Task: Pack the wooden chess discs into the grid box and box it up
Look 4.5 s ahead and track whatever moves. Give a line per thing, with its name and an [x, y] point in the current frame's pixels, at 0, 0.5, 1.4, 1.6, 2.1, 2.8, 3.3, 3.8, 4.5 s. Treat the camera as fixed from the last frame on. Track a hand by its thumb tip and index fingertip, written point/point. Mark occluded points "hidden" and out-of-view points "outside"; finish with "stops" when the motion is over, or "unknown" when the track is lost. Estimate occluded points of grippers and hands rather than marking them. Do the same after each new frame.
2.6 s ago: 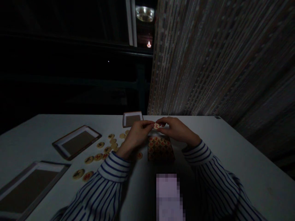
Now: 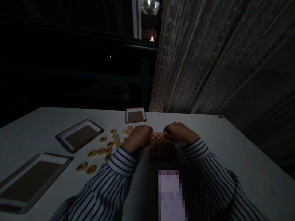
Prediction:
left hand: [152, 133]/[152, 137] [152, 133]/[151, 137] [153, 132]/[151, 137] [153, 132]/[151, 136] [152, 133]/[152, 135] [152, 133]/[153, 134] [152, 132]/[152, 134] [149, 126]/[150, 122] [139, 108]/[139, 109]
right hand: [167, 135]/[165, 133] [167, 135]/[166, 133] [167, 135]/[165, 135] [167, 135]/[164, 134] [168, 135]/[164, 134] [167, 135]/[164, 135] [168, 131]/[165, 130] [170, 124]/[167, 123] [163, 116]/[159, 113]

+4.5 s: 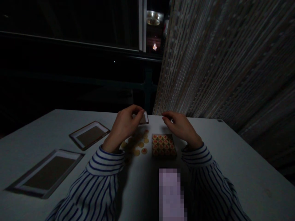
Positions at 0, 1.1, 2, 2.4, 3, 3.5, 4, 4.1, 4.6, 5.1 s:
round wooden chess disc with red character: hidden hidden [113, 152] [113, 152] [113, 151] [113, 151] [112, 146] [112, 146] [113, 146] [118, 147]
left hand: [144, 111]/[144, 112] [109, 128]/[110, 128] [108, 149]/[112, 145] [112, 152]/[116, 149] [112, 153]/[115, 150] [112, 153]/[115, 150] [111, 148]/[115, 144] [111, 149]/[115, 144] [113, 149]/[116, 144] [117, 151]/[120, 145]
right hand: [164, 118]/[161, 116] [151, 130]/[148, 128] [129, 142]/[130, 144] [121, 148]/[122, 151] [119, 150]/[122, 153] [120, 151]/[119, 155] [121, 146]/[113, 146] [122, 145]/[114, 145] [123, 145]/[116, 144] [128, 147]/[121, 144]

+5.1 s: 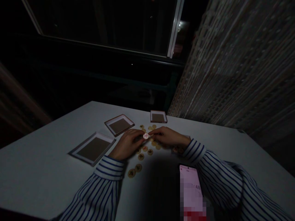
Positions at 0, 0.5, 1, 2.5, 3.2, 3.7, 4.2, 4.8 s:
round wooden chess disc with red character: [146, 136] [152, 136] [161, 137] [191, 127] [190, 124] [191, 123] [191, 124] [189, 126]
left hand: [145, 139]/[147, 135] [152, 139]/[154, 135] [161, 140]/[161, 135] [191, 128]/[189, 125] [190, 127]/[190, 123] [190, 123]/[189, 122] [190, 122]/[189, 122] [188, 124]/[188, 124]
right hand: [154, 138]/[147, 135] [161, 138]/[153, 135] [170, 139]/[160, 135] [194, 129]/[188, 127] [192, 125]/[190, 124] [193, 124]/[190, 122] [191, 127]/[189, 122] [190, 128]/[187, 124]

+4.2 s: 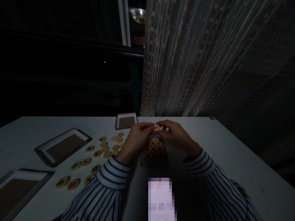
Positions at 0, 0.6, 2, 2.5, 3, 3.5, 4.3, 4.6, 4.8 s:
round wooden chess disc with red character: [157, 128] [156, 130] [162, 137] [162, 138] stops
left hand: [156, 126]/[156, 125] [154, 128]/[156, 128] [145, 138]/[146, 138] stops
right hand: [157, 132]/[155, 126] [156, 133]/[154, 128] [163, 139]/[162, 137] [162, 140]/[162, 139] stops

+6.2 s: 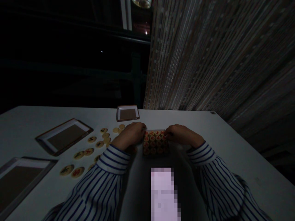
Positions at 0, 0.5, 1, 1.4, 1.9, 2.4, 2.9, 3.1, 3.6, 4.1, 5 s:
left hand: [144, 130]/[146, 131] [145, 130]/[146, 131] [145, 130]/[146, 130] [145, 130]/[146, 131] [145, 130]/[146, 131] [145, 130]/[146, 131] [144, 129]/[146, 129] [145, 127]/[146, 124] [140, 150]/[141, 141] [143, 156]/[145, 148] [143, 157]/[145, 151]
right hand: [168, 137]/[165, 137] [168, 137]/[166, 137] [170, 138]/[166, 137] [170, 142]/[168, 142] [171, 142]/[167, 142] [171, 142]/[167, 142] [172, 144]/[168, 143] [174, 146]/[169, 143] [170, 152]/[169, 146] stops

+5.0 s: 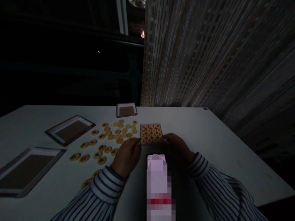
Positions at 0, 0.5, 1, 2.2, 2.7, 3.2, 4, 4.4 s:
left hand: [139, 145]/[141, 141] [140, 145]/[142, 141] [140, 146]/[142, 141] [141, 146]/[143, 141] [141, 146]/[143, 140] [142, 145]/[144, 139] [145, 144]/[147, 138] [144, 145]/[145, 137]

